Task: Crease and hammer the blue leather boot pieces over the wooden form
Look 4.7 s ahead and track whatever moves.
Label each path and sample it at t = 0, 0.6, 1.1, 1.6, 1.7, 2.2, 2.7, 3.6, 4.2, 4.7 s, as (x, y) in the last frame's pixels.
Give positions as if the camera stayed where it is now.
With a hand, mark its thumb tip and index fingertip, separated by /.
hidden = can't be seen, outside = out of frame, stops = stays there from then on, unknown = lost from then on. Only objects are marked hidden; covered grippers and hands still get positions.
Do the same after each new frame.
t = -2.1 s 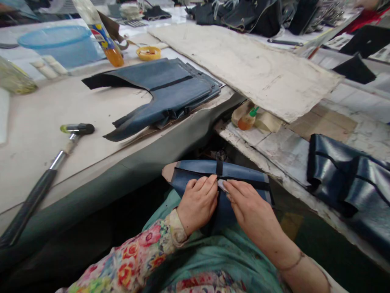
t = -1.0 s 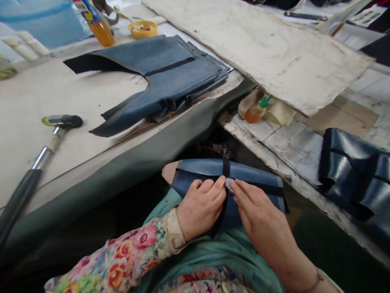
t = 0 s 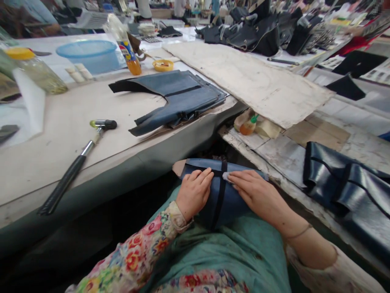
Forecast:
black-handled mallet: (82, 158) (82, 158) (82, 158) (82, 158) (82, 158) (83, 156) (105, 158) (175, 191) (199, 197) (198, 193)
small metal creasing blade: (226, 176) (203, 170) (189, 164) (217, 173) (221, 174) (227, 189) (234, 196) (235, 199) stops
blue leather boot piece: (221, 191) (217, 191) (217, 189) (221, 190) (222, 191) (227, 195) (227, 193) (227, 194) (229, 191) (229, 189)
left hand: (209, 185)/(214, 175) (195, 180)/(198, 168) (192, 177)/(187, 164) (192, 177)/(193, 165) (192, 177)/(192, 166) (101, 166)/(94, 155) (110, 177)/(106, 184) (174, 208)/(172, 214) (193, 211)/(189, 217) (195, 207)/(191, 213)
right hand: (238, 186)/(227, 177) (209, 177)/(202, 172) (193, 169)/(189, 165) (225, 180)/(216, 172) (230, 183)/(220, 174) (233, 202)/(228, 187) (240, 209)/(236, 192) (243, 212)/(237, 195) stops

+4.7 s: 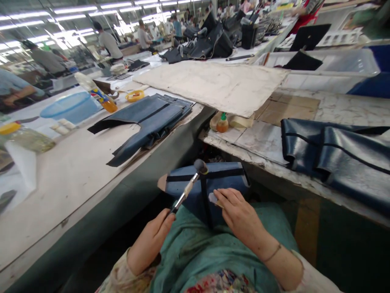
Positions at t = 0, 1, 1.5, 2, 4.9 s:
black-handled mallet: (180, 202) (212, 190) (133, 170) (100, 206) (100, 206)
small metal creasing blade: (213, 198) (214, 200) (227, 190) (244, 169) (271, 178)
blue leather boot piece: (205, 190) (205, 188) (201, 197) (202, 194) (329, 152)
blue leather boot piece: (149, 116) (149, 116) (149, 116) (149, 116) (137, 129)
left hand: (174, 216)/(176, 222) (205, 200)/(201, 209) (127, 192)/(127, 189) (108, 195)/(110, 188) (112, 144)/(114, 147)
right hand: (224, 206)/(214, 193) (228, 208)/(215, 194) (238, 200)/(227, 183) (242, 176)/(242, 165) (262, 179)/(257, 173)

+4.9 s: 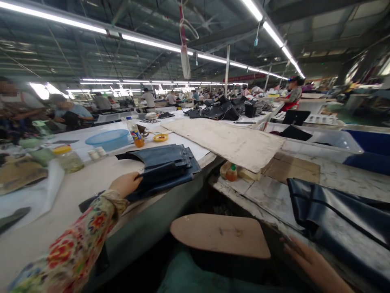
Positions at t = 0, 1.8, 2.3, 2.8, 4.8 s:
small metal creasing blade: (289, 243) (172, 176) hidden hidden hidden
blue leather boot piece: (160, 165) hidden (123, 196) (198, 195) hidden
right hand: (279, 242)/(272, 234) (173, 177)/(174, 176) (179, 187)/(165, 205) (264, 178)/(262, 175) unknown

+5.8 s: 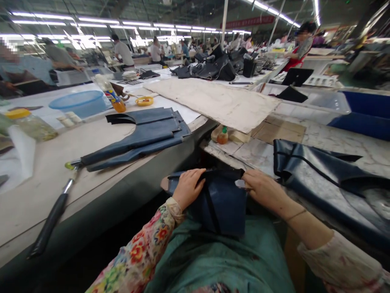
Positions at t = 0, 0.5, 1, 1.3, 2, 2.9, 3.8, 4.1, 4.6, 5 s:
small metal creasing blade: (241, 184) (244, 192) (245, 212) (247, 213) (250, 211) (238, 184) (207, 181) (208, 183) stops
blue leather boot piece: (213, 202) (207, 197) (202, 192) (202, 191) (203, 189) (204, 188) (201, 188) stops
left hand: (204, 178)/(206, 170) (207, 186)/(208, 174) (226, 195)/(233, 183) (226, 196)/(232, 184) (237, 193)/(242, 185) (226, 191)/(229, 184) (196, 193)/(201, 181) (196, 199)/(200, 185) (196, 192)/(198, 183) (196, 190)/(198, 181)
right hand: (247, 183)/(244, 183) (239, 194)/(241, 198) (251, 213)/(241, 194) (250, 214)/(243, 194) (251, 212)/(244, 196) (243, 194)/(237, 184) (211, 190)/(206, 181) (212, 190)/(208, 184) stops

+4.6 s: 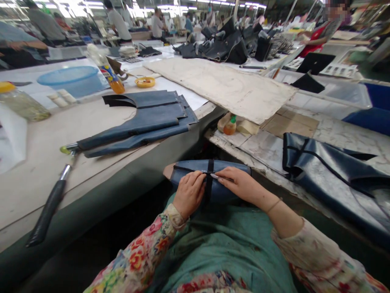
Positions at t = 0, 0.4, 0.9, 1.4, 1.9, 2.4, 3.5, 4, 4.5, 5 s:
small metal creasing blade: (214, 176) (214, 177) (215, 176) (214, 177) (212, 174) (212, 173) (196, 172) (178, 168) (182, 168) (207, 175)
left hand: (203, 185)/(205, 176) (203, 183)/(205, 174) (206, 176)/(208, 176) (205, 182)/(211, 177) (205, 185)/(210, 177) (207, 183)/(210, 177) (191, 182)/(194, 172) (176, 178)/(177, 169) (175, 178)/(174, 168) (161, 179)/(162, 171)
right hand: (219, 180)/(214, 177) (219, 182)/(213, 178) (220, 181)/(214, 177) (219, 180)/(214, 177) (218, 181)/(212, 175) (220, 180)/(213, 173) (201, 178)/(195, 174) (183, 173)/(177, 170) (189, 175)/(181, 171) (217, 187)/(207, 177)

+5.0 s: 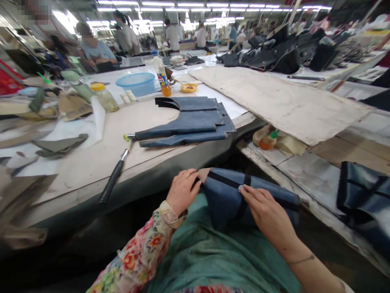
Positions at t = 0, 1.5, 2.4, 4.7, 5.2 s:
black-handled mallet: (119, 164) (215, 197) (250, 203) hidden (123, 172)
small metal creasing blade: (241, 188) (257, 209) (256, 215) (323, 74) hidden
blue leather boot piece: (243, 198) (245, 197) (245, 197) (263, 145) hidden
left hand: (196, 180)/(196, 172) (209, 212)/(209, 214) (238, 210)/(235, 218) unknown
right hand: (250, 203)/(240, 190) (268, 225)/(258, 206) (270, 231)/(257, 209) (321, 118)/(288, 82) unknown

